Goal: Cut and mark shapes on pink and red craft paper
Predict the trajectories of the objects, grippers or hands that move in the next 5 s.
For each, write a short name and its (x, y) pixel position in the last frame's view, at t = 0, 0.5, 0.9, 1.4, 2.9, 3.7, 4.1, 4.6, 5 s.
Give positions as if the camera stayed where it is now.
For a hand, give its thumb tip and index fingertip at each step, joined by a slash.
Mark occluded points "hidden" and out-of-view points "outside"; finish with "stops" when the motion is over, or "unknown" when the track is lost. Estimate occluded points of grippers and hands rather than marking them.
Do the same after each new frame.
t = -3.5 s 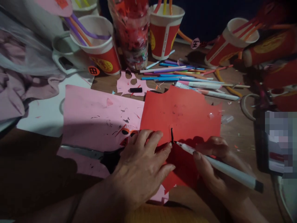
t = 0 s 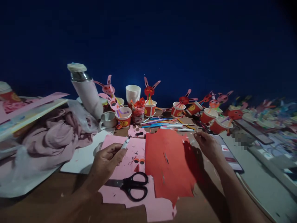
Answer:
white marker pen: (123, 147) (123, 156) (125, 149) (125, 147) outside (163, 158) (166, 155) (165, 155) (165, 157)
black marker cap: (139, 134) (139, 134) (139, 134) (139, 134) (160, 132) (163, 133) (175, 144) (175, 146) (172, 152)
left hand: (127, 149)/(126, 151) (133, 156)/(133, 157) (127, 150)/(130, 153) (126, 148)/(128, 152) outside (162, 154)/(167, 157) (166, 156)/(166, 160) (165, 156)/(166, 160) (166, 158)/(168, 163)
right hand: (194, 134)/(192, 135) (187, 138)/(190, 136) (180, 141)/(179, 140) (171, 138)/(169, 137) (161, 132)/(163, 132) (166, 134)/(166, 132) (179, 143)/(176, 141) (178, 145)/(176, 143) (174, 150)/(173, 149)

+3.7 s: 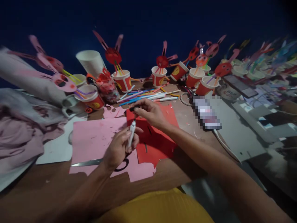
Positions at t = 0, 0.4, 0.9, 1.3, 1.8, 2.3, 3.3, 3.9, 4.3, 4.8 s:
white marker pen: (131, 135) (139, 131) (139, 132) (141, 133) (142, 134) (142, 135) (166, 99) (165, 100) stops
black marker cap: (132, 109) (147, 118) (148, 119) (145, 126) (146, 127) (146, 130) (178, 98) (172, 107) stops
left hand: (132, 131)/(140, 132) (137, 132)/(141, 135) (137, 132)/(141, 135) (139, 134)/(144, 136) (139, 135)/(145, 138) (140, 137)/(146, 140) (106, 120)/(113, 119) (102, 122)/(106, 121) stops
right hand: (135, 110)/(136, 107) (150, 117)/(149, 115) (150, 118)/(150, 116) (147, 124)/(147, 123) (146, 126)/(150, 126) (145, 129)/(149, 128) (178, 98)/(179, 97) (174, 105)/(173, 103) (156, 116)/(154, 118) (147, 129)/(146, 126)

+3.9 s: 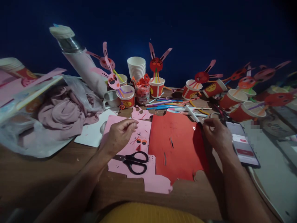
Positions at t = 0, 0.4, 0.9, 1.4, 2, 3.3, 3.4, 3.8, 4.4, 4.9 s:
round pink paper face cutout: (141, 144) (141, 144) (141, 144) (141, 144) (141, 144) (140, 143) (139, 144) (139, 143) (132, 139) (125, 124)
left hand: (136, 123)/(137, 123) (136, 124)/(137, 124) (134, 123)/(137, 124) (121, 116)/(125, 115) (139, 121)/(140, 121) (134, 141)/(134, 141) (135, 141)/(134, 140) (136, 142)/(134, 140) (133, 142)/(133, 141) (126, 127)/(129, 127)
right hand: (205, 124)/(204, 121) (183, 131)/(179, 132) (171, 141)/(169, 137) (172, 140)/(170, 138) (175, 140)/(174, 139) (177, 143)/(174, 146) (176, 142)/(173, 143) (161, 138)/(158, 140) (141, 136)/(142, 139) (147, 124)/(148, 127)

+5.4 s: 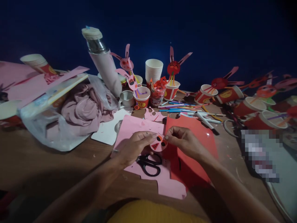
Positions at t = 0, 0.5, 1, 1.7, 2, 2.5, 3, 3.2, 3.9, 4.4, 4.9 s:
round pink paper face cutout: (159, 143) (160, 143) (166, 136) (174, 144) (174, 149) (176, 154) (177, 156) (177, 156) (175, 157) (178, 151) (173, 153)
red paper ear with black stripe: (180, 164) (180, 164) (185, 161) (193, 157) (192, 136) (185, 136) (184, 138) (184, 138) hidden hidden (186, 135)
left hand: (159, 136)/(161, 140) (159, 137)/(159, 140) (163, 132)/(162, 131) (173, 138)/(169, 139) (175, 141)/(169, 143) (177, 147)/(172, 149) (178, 150)/(173, 151) (178, 150)/(174, 150) (178, 150)/(177, 149) (170, 136)/(179, 144) (177, 148)/(175, 149)
right hand: (164, 135)/(167, 141) (188, 141)/(188, 145) (183, 163)/(183, 163) (192, 159)/(194, 161) (192, 142)/(193, 141) (180, 141)/(180, 141) (179, 145)/(180, 146) (179, 145)/(180, 146) (184, 148)/(179, 145) (183, 143)/(184, 149) (178, 147)/(178, 153)

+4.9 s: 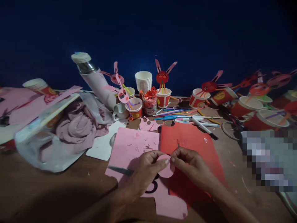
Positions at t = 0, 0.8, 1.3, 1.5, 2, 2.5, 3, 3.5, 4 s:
round pink paper face cutout: (166, 166) (144, 155) (126, 141) (118, 137) (91, 131) (91, 132) (98, 132) (97, 131) (109, 137)
large pink paper sheet: (135, 158) (135, 158) (135, 158) (135, 158) (132, 160) (134, 174) (136, 168) (138, 173) (132, 170)
black-handled scissors: (134, 174) (134, 174) (134, 174) (134, 174) (134, 174) (134, 174) (136, 179) (136, 186) (133, 187)
large red paper sheet: (191, 161) (191, 161) (191, 161) (191, 161) (191, 161) (192, 158) (194, 162) (194, 163) (193, 173)
left hand: (170, 160)/(169, 160) (150, 150)/(148, 155) (131, 135)/(128, 136) (121, 131)/(117, 132) (92, 125)/(87, 126) (91, 127)/(88, 128) (96, 129)/(93, 128) (96, 128)/(93, 126) (109, 132)/(108, 131)
right hand: (171, 158)/(173, 165) (180, 143)/(181, 151) (166, 141)/(164, 144) (166, 143)/(163, 147) (147, 138)/(143, 135) (143, 166)/(138, 160) (148, 143)/(146, 144) (144, 144)/(143, 147) (164, 147)/(158, 143)

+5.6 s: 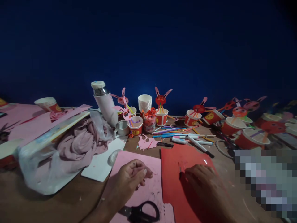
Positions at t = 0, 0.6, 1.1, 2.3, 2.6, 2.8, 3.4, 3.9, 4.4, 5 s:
round pink paper face cutout: (141, 173) (138, 175) (138, 171) (156, 184) (157, 189) (160, 179) hidden hidden hidden (164, 178)
pink paper scrap with holes: (148, 143) (146, 142) (146, 138) (180, 177) (184, 176) (187, 175) (182, 185) (175, 188) (176, 186) (152, 175)
left hand: (147, 168)/(145, 172) (147, 170)/(146, 176) (144, 163)/(144, 172) (158, 173)/(160, 173) (159, 174)/(162, 176) (165, 176)/(168, 174) (181, 177)/(177, 177) (177, 177)/(174, 176) (185, 177)/(181, 180) (160, 162)/(158, 164)
right hand: (187, 173)/(184, 177) (156, 145)/(154, 147) (156, 140)/(153, 143) (197, 171)/(192, 170) (198, 171)/(193, 169) (200, 171)/(194, 169) (196, 173)/(192, 162) (186, 173)/(191, 182) (187, 172)/(191, 182) (205, 159)/(205, 166)

